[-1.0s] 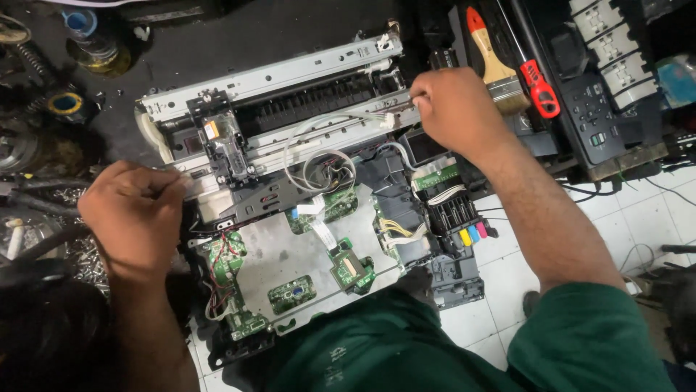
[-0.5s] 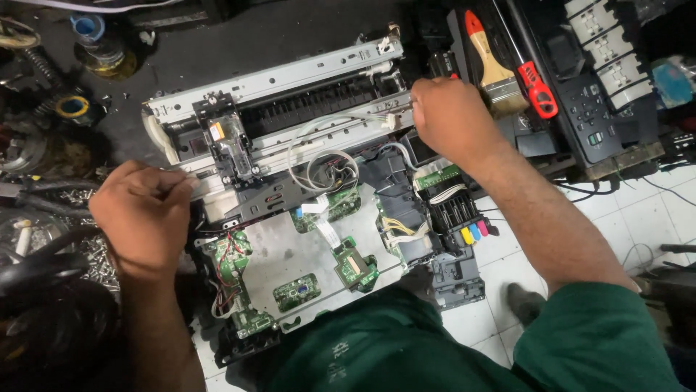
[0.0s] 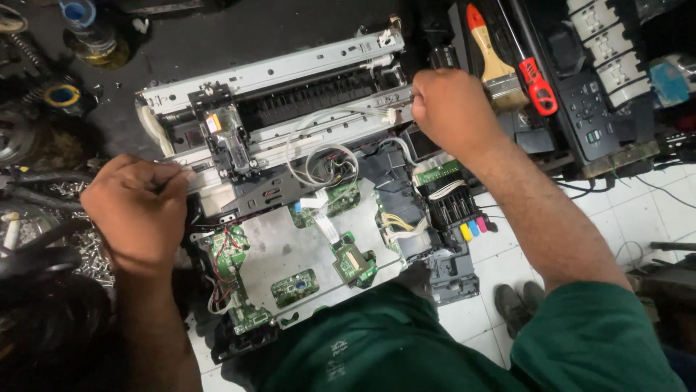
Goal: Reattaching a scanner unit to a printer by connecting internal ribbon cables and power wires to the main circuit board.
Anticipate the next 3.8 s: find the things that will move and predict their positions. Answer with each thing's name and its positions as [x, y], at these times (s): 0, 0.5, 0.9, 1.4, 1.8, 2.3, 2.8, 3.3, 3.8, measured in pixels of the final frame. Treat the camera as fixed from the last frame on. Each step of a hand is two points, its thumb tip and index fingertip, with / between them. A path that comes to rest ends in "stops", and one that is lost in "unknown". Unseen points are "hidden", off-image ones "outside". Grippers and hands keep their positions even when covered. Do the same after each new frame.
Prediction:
left hand: [179, 174]/[183, 176] [186, 171]/[190, 172] [188, 171]/[189, 173] [183, 171]/[187, 175] [166, 173]/[165, 170] [137, 201]/[134, 173] [171, 365]/[158, 266] [234, 371]/[167, 295] [223, 360]/[151, 296]
right hand: [424, 105]/[425, 117] [425, 94]/[422, 108] [429, 92]/[424, 107] [416, 87]/[417, 98] [450, 120]/[453, 99] [493, 248]/[485, 249] [474, 325]/[435, 290] outside [507, 257]/[498, 202]

